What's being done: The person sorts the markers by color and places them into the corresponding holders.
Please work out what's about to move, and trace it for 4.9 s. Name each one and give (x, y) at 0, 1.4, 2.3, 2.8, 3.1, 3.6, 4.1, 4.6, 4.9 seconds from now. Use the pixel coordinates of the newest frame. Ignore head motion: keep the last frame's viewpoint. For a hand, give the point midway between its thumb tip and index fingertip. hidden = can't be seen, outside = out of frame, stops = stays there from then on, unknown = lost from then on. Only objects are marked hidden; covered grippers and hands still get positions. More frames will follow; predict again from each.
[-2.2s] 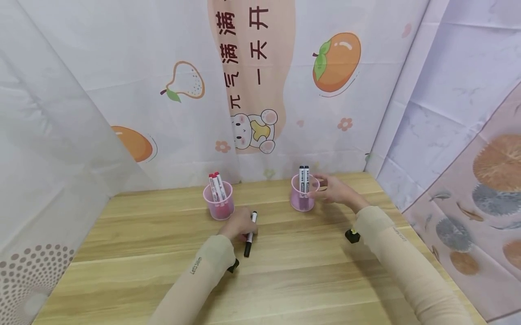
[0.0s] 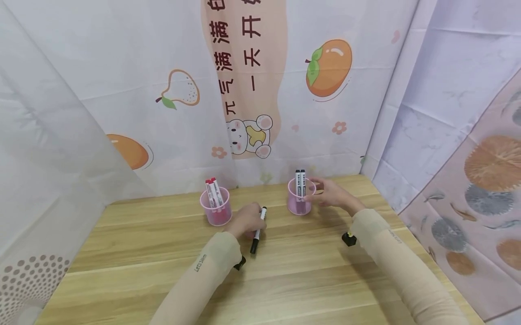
white marker with black cap: (259, 230) (264, 215) (264, 201) (270, 194) (275, 192) (286, 187) (294, 186) (300, 186) (301, 181)
left hand: (260, 224) (266, 207) (267, 194) (273, 187) (278, 184) (289, 179) (299, 177) (304, 177) (303, 169)

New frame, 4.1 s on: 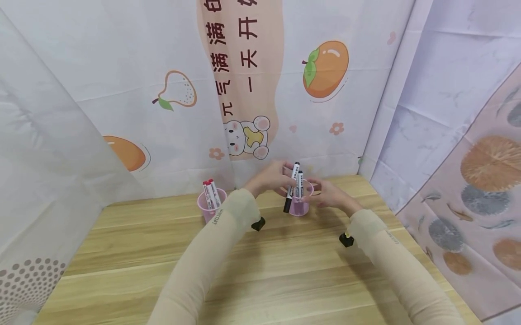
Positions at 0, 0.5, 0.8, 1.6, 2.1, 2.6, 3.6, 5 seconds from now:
white marker with black cap: (291, 187) (297, 187) (298, 181) (303, 171) (303, 168) (303, 170) (303, 180) (298, 186)
left hand: (296, 178) (301, 177) (300, 170) (302, 157) (299, 154) (299, 157) (303, 167) (297, 175)

